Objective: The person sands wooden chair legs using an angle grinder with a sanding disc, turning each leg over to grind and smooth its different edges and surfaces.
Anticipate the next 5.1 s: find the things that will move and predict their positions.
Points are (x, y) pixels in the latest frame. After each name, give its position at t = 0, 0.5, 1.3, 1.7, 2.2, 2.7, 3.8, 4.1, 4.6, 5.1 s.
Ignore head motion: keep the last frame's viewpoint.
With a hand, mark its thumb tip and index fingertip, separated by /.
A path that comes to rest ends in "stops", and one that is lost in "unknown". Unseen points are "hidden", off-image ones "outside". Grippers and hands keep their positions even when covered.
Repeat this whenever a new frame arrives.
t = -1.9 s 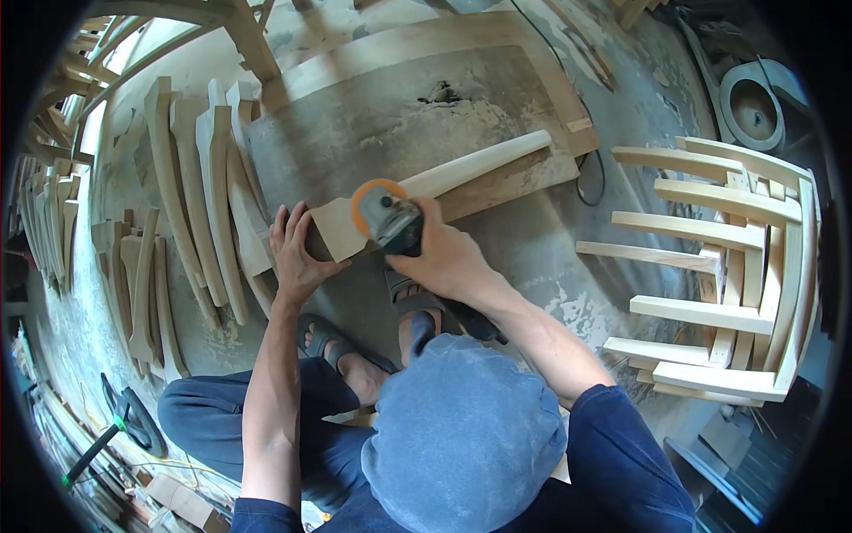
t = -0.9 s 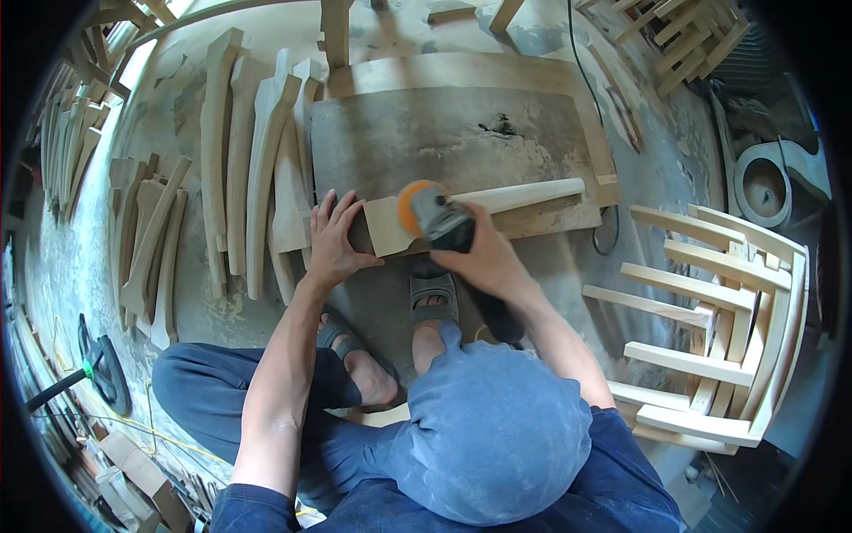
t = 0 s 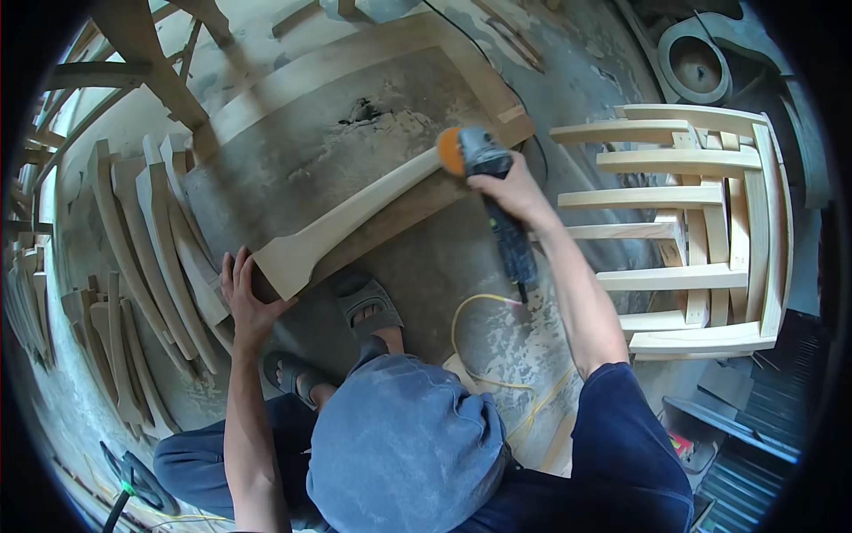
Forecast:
angle grinder with orange sanding disc: (498, 197) (414, 244) (379, 255) (511, 188) (506, 186) (381, 278) (376, 293) (390, 282) (480, 206) (420, 246)
left hand: (288, 299)/(253, 255) (299, 304)/(257, 246) stops
right hand: (471, 181)/(494, 161) (401, 248)/(421, 196) (360, 265)/(366, 201) (484, 163)/(506, 143) (465, 168)/(484, 142) (361, 286)/(379, 224) (361, 304)/(374, 241) (366, 294)/(391, 234) (460, 198)/(485, 169) (411, 258)/(422, 203)

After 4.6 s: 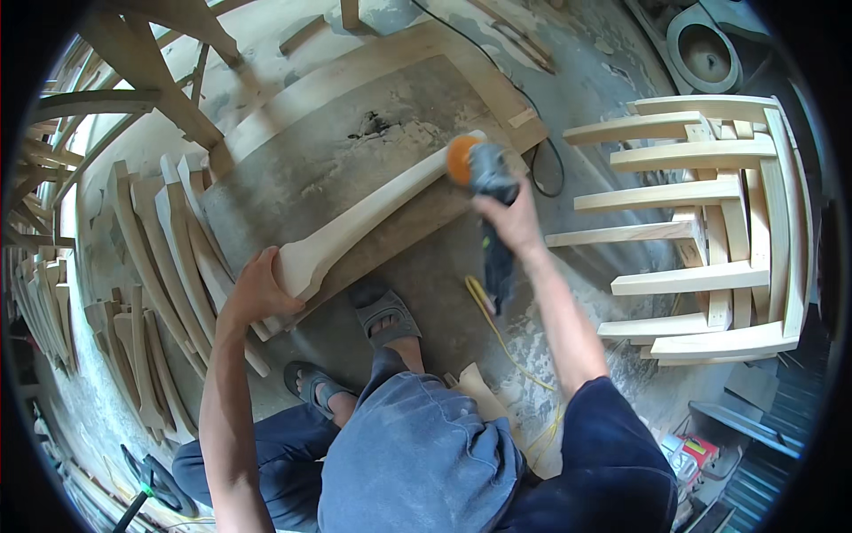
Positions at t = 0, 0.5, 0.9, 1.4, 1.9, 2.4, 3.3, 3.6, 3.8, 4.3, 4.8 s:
angle grinder with orange sanding disc: (494, 213) (433, 257) (488, 231) (545, 207) (504, 230) (463, 254) (403, 250) (376, 271) (471, 224) (411, 247) (409, 256)
curved wooden chair leg: (377, 208) (381, 209) (385, 209) (382, 210) (351, 200) (369, 215) (368, 213) (370, 211) (368, 215) (373, 210) (374, 208)
left hand: (299, 305)/(277, 249) (303, 307)/(275, 254) (304, 305)/(282, 257) (310, 306)/(289, 261) (320, 271)/(278, 212) (323, 294)/(275, 249) (322, 293)/(281, 251) (319, 294)/(281, 252) (319, 294)/(281, 253) (312, 295)/(278, 254) (311, 297)/(275, 253)
right hand: (472, 206)/(498, 176) (424, 268)/(434, 213) (467, 228)/(488, 184) (534, 185)/(541, 179) (495, 239)/(502, 223) (446, 272)/(466, 211) (374, 262)/(399, 200) (355, 281)/(367, 219) (442, 222)/(462, 182) (395, 251)/(418, 198) (398, 264)/(416, 204)

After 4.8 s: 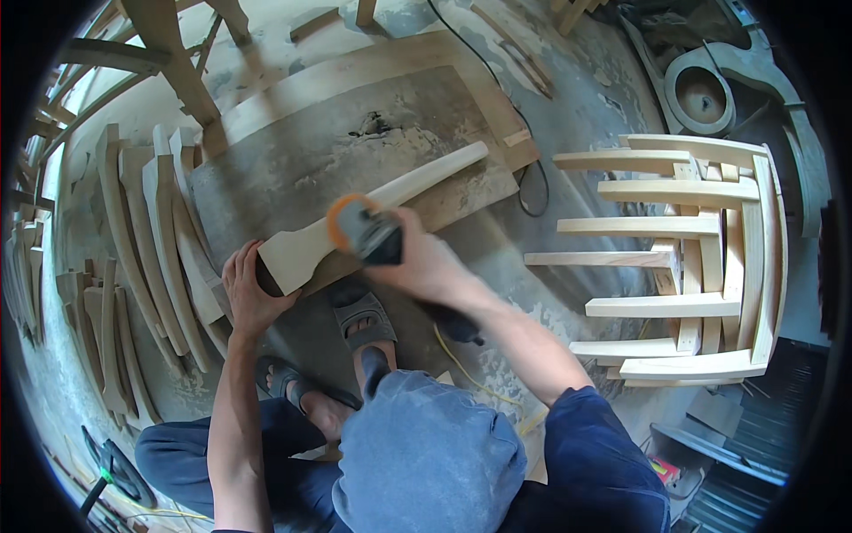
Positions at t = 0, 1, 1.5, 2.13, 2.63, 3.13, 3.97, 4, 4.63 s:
angle grinder with orange sanding disc: (397, 260) (442, 253) (345, 287) (407, 265) (369, 292) (437, 274) (386, 281) (389, 276) (399, 272)
left hand: (290, 291)/(259, 242) (300, 294)/(261, 235) (294, 296)/(246, 235) (292, 300)/(244, 234) (295, 289)/(270, 228) (291, 281)/(284, 240) (291, 274)/(289, 247) stops
right hand: (386, 267)/(408, 209) (417, 253)/(446, 203) (328, 303)/(330, 237) (383, 274)/(405, 219) (356, 307)/(370, 243) (415, 281)/(444, 234) (365, 296)/(385, 230) (368, 292)/(390, 228) (373, 282)/(400, 222)

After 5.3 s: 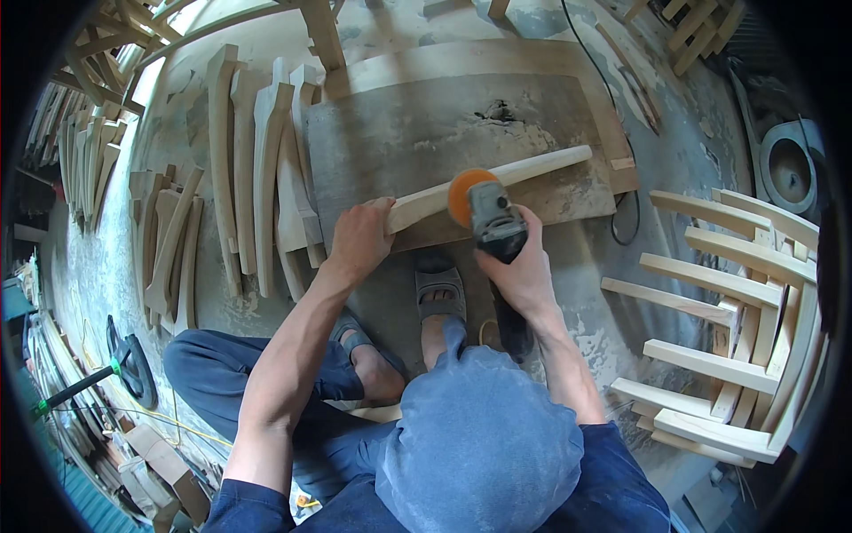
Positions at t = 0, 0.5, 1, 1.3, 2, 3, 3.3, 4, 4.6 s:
angle grinder with orange sanding disc: (502, 253) (493, 245) (519, 255) (542, 288) (531, 278) (571, 237) (583, 235) (553, 254) (591, 240)
curved wooden chair leg: (486, 181) (488, 184) (474, 188) (471, 188) (472, 187) (477, 192) (475, 194) (481, 201) (482, 203)
left hand: (386, 227)/(393, 201) (386, 229)/(393, 201) (383, 230)/(385, 201) (379, 237)/(374, 206) (386, 232)/(384, 208) (374, 239)/(371, 218) (368, 236)/(374, 212) (375, 252)/(384, 220) (375, 257)/(385, 223)
right hand: (475, 256)/(513, 207) (468, 249)/(505, 200) (496, 257)/(534, 216) (526, 298)/(554, 267) (512, 282)/(552, 247) (555, 218)/(581, 194) (564, 213)/(587, 193) (534, 242)/(569, 208) (572, 213)/(590, 201)

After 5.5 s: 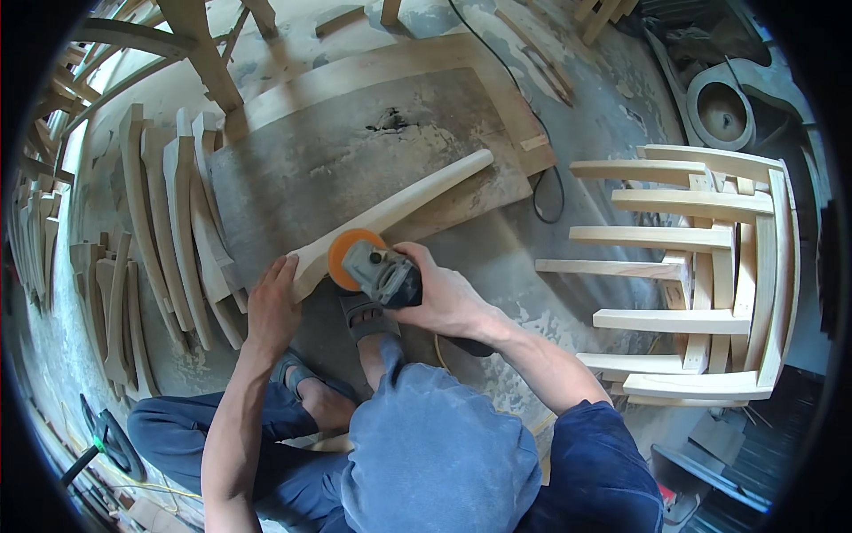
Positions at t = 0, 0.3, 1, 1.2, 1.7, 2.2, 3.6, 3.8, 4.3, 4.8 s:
angle grinder with orange sanding disc: (406, 289) (522, 222) (481, 243) (397, 297) (415, 288) (491, 244) (441, 260) (520, 218) (491, 230) (400, 264)
left hand: (290, 297)/(292, 258) (297, 302)/(299, 264) (299, 301)/(302, 264) (296, 301)/(298, 260) (291, 302)/(297, 262) (294, 306)/(299, 265) (289, 304)/(294, 258) (290, 305)/(294, 260) (291, 281)/(291, 249) (279, 274)/(284, 249)
right hand: (407, 305)/(419, 242) (495, 200)/(512, 184) (460, 238)/(486, 201) (395, 307)/(415, 249) (410, 302)/(425, 243) (472, 235)/(498, 201) (430, 272)/(451, 218) (494, 199)/(519, 176) (470, 221)/(495, 188) (393, 280)/(413, 223)

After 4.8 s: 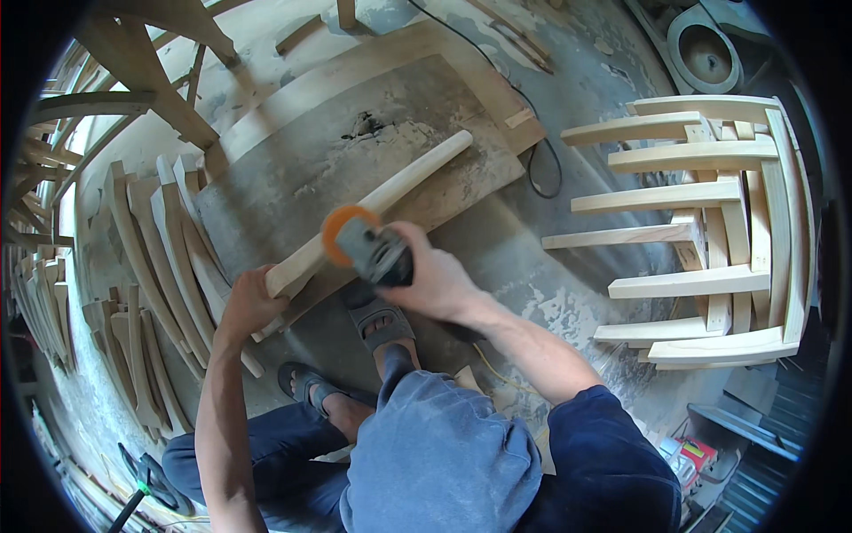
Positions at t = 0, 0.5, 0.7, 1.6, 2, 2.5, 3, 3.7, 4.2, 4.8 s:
angle grinder with orange sanding disc: (399, 270) (427, 247) (421, 252) (457, 223) (364, 276) (409, 267) (410, 264) (447, 228) (369, 263) (506, 227)
curved wooden chair leg: (365, 211) (362, 209) (360, 211) (357, 210) (359, 207) (359, 211) (364, 213) (358, 208) (354, 199) (351, 193)
left hand: (283, 300)/(285, 274) (280, 296)/(280, 273) (278, 295)/(276, 272) (283, 290)/(284, 265) (285, 291)/(284, 266) (286, 291)/(283, 267) (286, 295)/(283, 273) (281, 289)/(276, 266) (275, 275)/(273, 251) (288, 292)/(253, 229)
right hand: (394, 288)/(405, 226) (415, 261)/(437, 204) (406, 272)/(419, 210) (425, 221)/(457, 181) (344, 292)/(365, 226) (379, 274)/(409, 218) (393, 271)/(416, 210) (426, 233)/(450, 185) (363, 272)/(375, 211) (490, 217)/(511, 190)

